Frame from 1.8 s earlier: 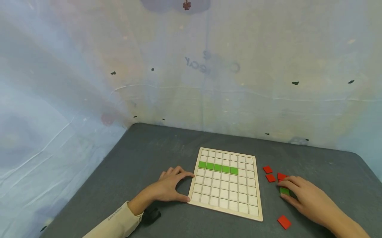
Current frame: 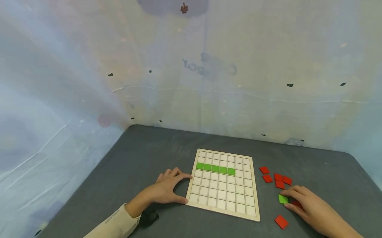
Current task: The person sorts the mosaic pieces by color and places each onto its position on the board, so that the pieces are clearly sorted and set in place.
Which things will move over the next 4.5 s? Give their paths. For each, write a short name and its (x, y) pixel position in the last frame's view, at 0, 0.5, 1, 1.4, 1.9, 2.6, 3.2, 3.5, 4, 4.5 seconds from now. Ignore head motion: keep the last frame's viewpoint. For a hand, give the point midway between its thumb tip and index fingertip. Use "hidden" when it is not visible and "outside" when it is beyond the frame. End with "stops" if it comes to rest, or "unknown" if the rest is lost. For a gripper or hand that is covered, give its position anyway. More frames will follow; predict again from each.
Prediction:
green square mosaic tile: (284, 199) (285, 198) (286, 197) (286, 197) (285, 196) (281, 194) (275, 189) (273, 188) (270, 186) (264, 182)
right hand: (280, 204) (282, 200) (283, 198) (283, 199) (282, 198) (277, 196) (272, 192) (269, 191) (266, 189) (260, 186)

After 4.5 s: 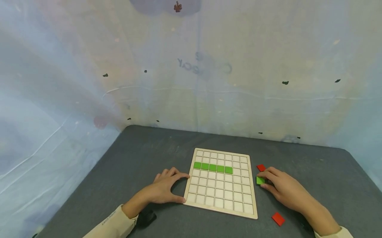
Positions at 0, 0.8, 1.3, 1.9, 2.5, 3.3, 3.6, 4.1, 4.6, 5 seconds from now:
green square mosaic tile: (261, 180) (257, 179) (253, 176) (244, 174) (238, 171) stops
right hand: (258, 184) (254, 181) (249, 179) (241, 177) (235, 174) stops

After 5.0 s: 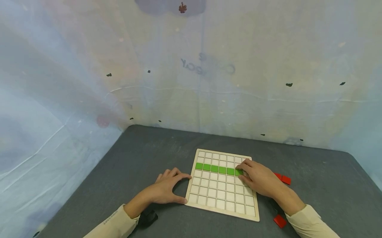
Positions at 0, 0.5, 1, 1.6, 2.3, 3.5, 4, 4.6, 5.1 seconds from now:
red square mosaic tile: (281, 221) (281, 221) (281, 221) (281, 221) (282, 220) (282, 220) (282, 218) (281, 217) (282, 214)
right hand: (235, 175) (240, 177) (256, 194) (269, 216) (274, 223) (276, 222) (277, 222) (278, 219) (277, 217)

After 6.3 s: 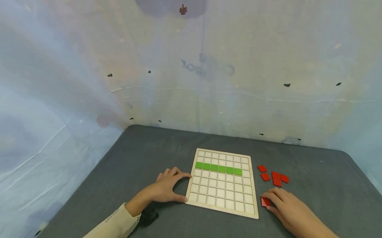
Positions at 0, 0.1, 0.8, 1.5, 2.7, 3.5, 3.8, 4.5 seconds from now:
red square mosaic tile: (266, 202) (265, 201) (252, 196) (240, 187) (221, 176) (207, 174) (203, 173) (199, 172)
right hand: (261, 206) (260, 205) (247, 199) (236, 190) (217, 180) (204, 176) (199, 175) (195, 174)

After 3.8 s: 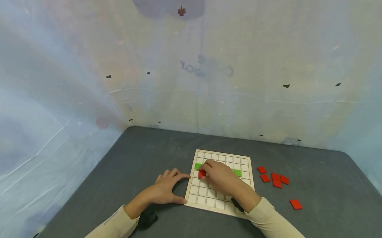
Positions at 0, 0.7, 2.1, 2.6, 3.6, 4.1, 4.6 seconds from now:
right hand: (198, 176) (194, 175) (194, 176) (201, 178) (234, 192) (256, 192) (276, 190)

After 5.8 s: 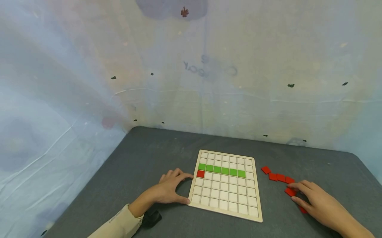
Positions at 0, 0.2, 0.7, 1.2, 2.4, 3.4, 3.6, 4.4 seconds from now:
red square mosaic tile: (291, 192) (291, 192) (292, 192) (294, 192) (294, 191) (282, 188) (280, 187) (267, 184)
right hand: (288, 196) (287, 196) (289, 195) (291, 194) (291, 192) (278, 190) (276, 188) (262, 185)

